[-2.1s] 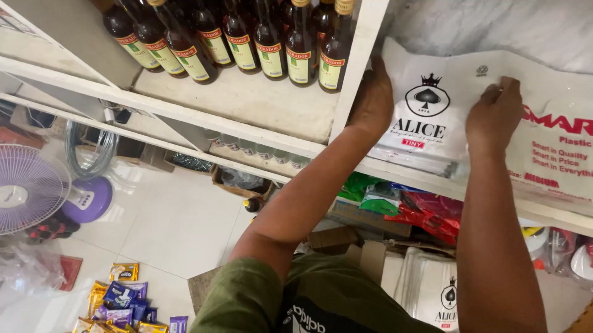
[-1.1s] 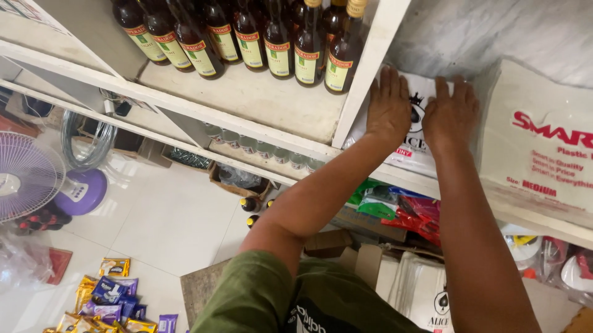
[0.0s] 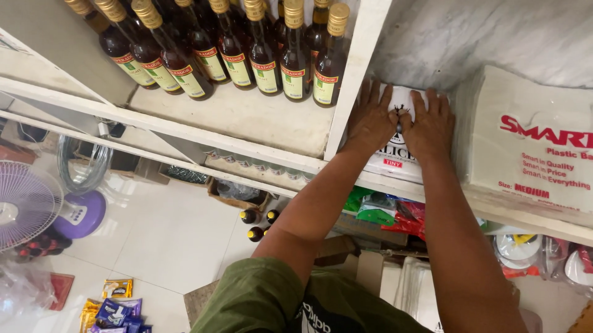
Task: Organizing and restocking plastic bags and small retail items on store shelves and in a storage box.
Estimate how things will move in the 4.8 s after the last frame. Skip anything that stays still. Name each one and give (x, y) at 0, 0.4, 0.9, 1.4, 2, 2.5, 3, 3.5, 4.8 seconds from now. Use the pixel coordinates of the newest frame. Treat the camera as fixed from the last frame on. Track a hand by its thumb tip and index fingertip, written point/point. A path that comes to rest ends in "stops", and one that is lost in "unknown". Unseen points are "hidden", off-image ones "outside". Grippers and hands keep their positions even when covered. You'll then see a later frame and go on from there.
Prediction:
white Alice Tiny plastic bag pack: (427, 301) (427, 301) (427, 301) (427, 301) (427, 301) (427, 301) (427, 301) (438, 306) (438, 308)
left hand: (394, 113)/(388, 85) (392, 128)/(379, 98) (385, 136)/(372, 105) (386, 133)/(374, 100) (378, 127)/(365, 98) (428, 198)/(431, 195) (403, 277)/(409, 271) (398, 272)/(406, 260) (387, 296)/(381, 294)
right hand: (404, 113)/(415, 91) (411, 107)/(424, 86) (406, 127)/(419, 108) (420, 135)/(422, 109) (465, 280)/(462, 269) (422, 306)/(421, 299) outside/(398, 332) (388, 331)/(384, 330) (389, 329)/(383, 324)

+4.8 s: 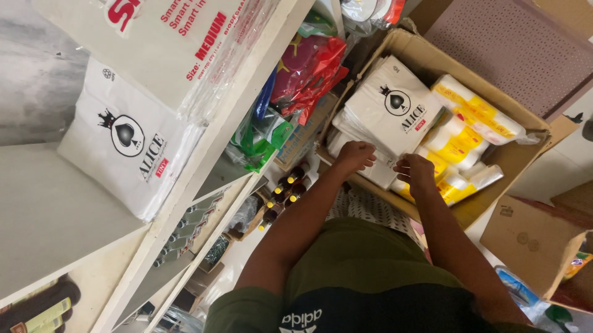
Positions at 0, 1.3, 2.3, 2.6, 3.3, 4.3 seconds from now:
white Alice Tiny plastic bag pack: (395, 107) (397, 107) (394, 131) (386, 141) (369, 137) (26, 160)
left hand: (374, 146)/(374, 147) (375, 139)/(371, 133) (373, 134)/(364, 135) (368, 145)/(364, 140) (351, 145)/(349, 137) (29, 189)/outside
right hand: (408, 155)/(403, 158) (413, 143)/(418, 147) (400, 167)/(399, 166) (422, 166)/(421, 174) (413, 143)/(408, 126) (29, 110)/(5, 101)

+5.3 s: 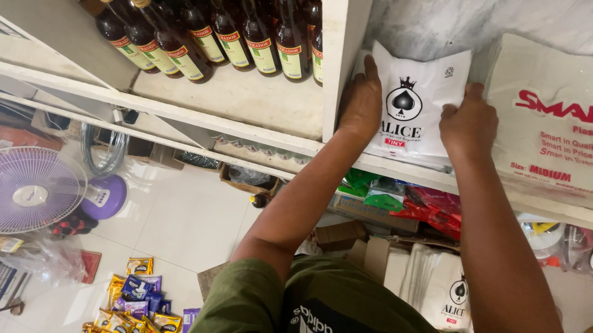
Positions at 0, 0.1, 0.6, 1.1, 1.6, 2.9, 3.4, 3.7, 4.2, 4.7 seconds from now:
white Alice Tiny plastic bag pack: (410, 109) (410, 109) (408, 109) (402, 113) (404, 110) (405, 117) (404, 110) (401, 108) (384, 107) (384, 105)
left hand: (369, 95)/(364, 56) (369, 94)/(364, 56) (366, 97)/(360, 65) (393, 99)/(382, 68) (397, 98)/(378, 63) (392, 100)/(368, 66) (390, 101)/(365, 69) (389, 99)/(364, 66) (381, 97)/(356, 64) (380, 98)/(359, 64)
right hand: (447, 106)/(463, 91) (448, 108)/(467, 92) (446, 115)/(457, 101) (420, 95)/(429, 70) (419, 95)/(431, 72) (429, 107)/(439, 87) (424, 111)/(440, 89) (422, 84)/(436, 61) (412, 73)/(437, 53) (413, 75)/(436, 56)

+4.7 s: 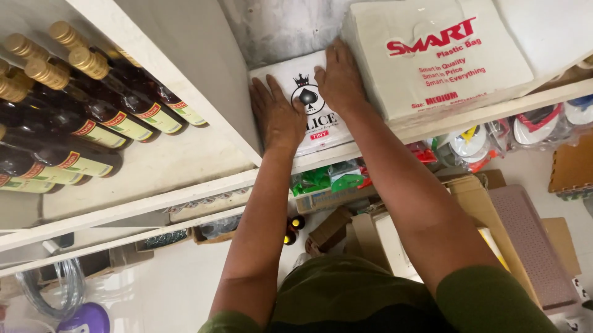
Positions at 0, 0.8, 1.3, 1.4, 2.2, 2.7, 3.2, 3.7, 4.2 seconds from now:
white Alice Tiny plastic bag pack: hidden hidden (447, 228) (447, 228) (447, 228) (447, 228) (470, 269) (475, 269) (475, 272)
left hand: (297, 100)/(266, 77) (292, 112)/(264, 89) (296, 114)/(272, 88) (297, 114)/(273, 87) (413, 178)/(427, 186) (402, 248)/(402, 242) (397, 266)/(393, 262) stops
right hand: (317, 70)/(330, 48) (320, 93)/(327, 70) (331, 97)/(341, 74) (336, 98)/(342, 74) (460, 265)/(459, 255) (426, 314)/(423, 309) (416, 293)/(410, 296) (415, 284)/(410, 287) (412, 282)/(407, 285)

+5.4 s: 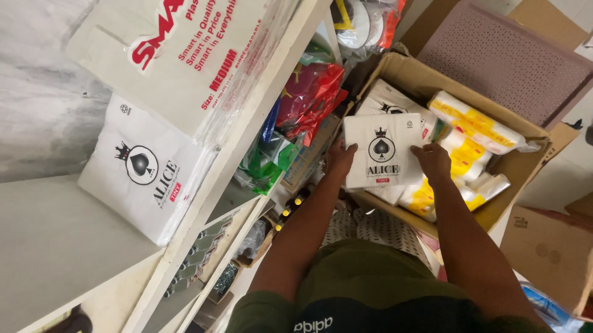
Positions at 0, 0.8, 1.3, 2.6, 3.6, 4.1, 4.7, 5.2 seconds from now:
white Alice Tiny plastic bag pack: (383, 151) (376, 153) (353, 137) (109, 142) (117, 145) (124, 149) (133, 150) (138, 151)
left hand: (358, 146)/(351, 143) (345, 147)/(348, 143) (316, 155)/(314, 140) (90, 189)/(29, 189) (99, 188)/(51, 196) (96, 173)/(62, 175) (103, 172)/(65, 175) (109, 170)/(69, 174)
right hand: (411, 151)/(421, 153) (414, 140)/(410, 136) (393, 111)/(390, 110) (89, 97)/(88, 95) (91, 114)/(60, 93) (99, 144)/(75, 133) (104, 160)/(83, 134) (103, 156)/(87, 134)

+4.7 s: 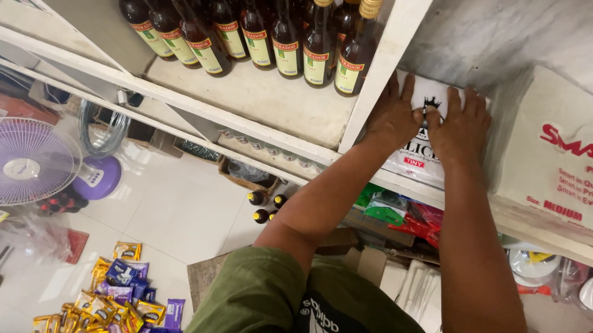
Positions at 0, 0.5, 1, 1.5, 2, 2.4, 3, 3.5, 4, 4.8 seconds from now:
white Alice Tiny plastic bag pack: (428, 125) (421, 125) (418, 128) (416, 130) (418, 123) (418, 121) (416, 127) stops
left hand: (419, 110)/(409, 72) (415, 111)/(407, 73) (412, 115)/(401, 79) (409, 116)/(400, 91) (410, 118)/(394, 83) (404, 121)/(385, 85) (407, 122)/(386, 86) (401, 121)/(386, 83) (405, 123)/(390, 85) (441, 323)/(447, 321)
right hand: (430, 110)/(452, 89) (432, 107)/(450, 90) (430, 111)/(447, 92) (431, 113)/(453, 102) (438, 127)/(452, 108) (433, 124)/(451, 106) (434, 122)/(451, 100) (463, 137)/(474, 117) (505, 319)/(503, 320) outside

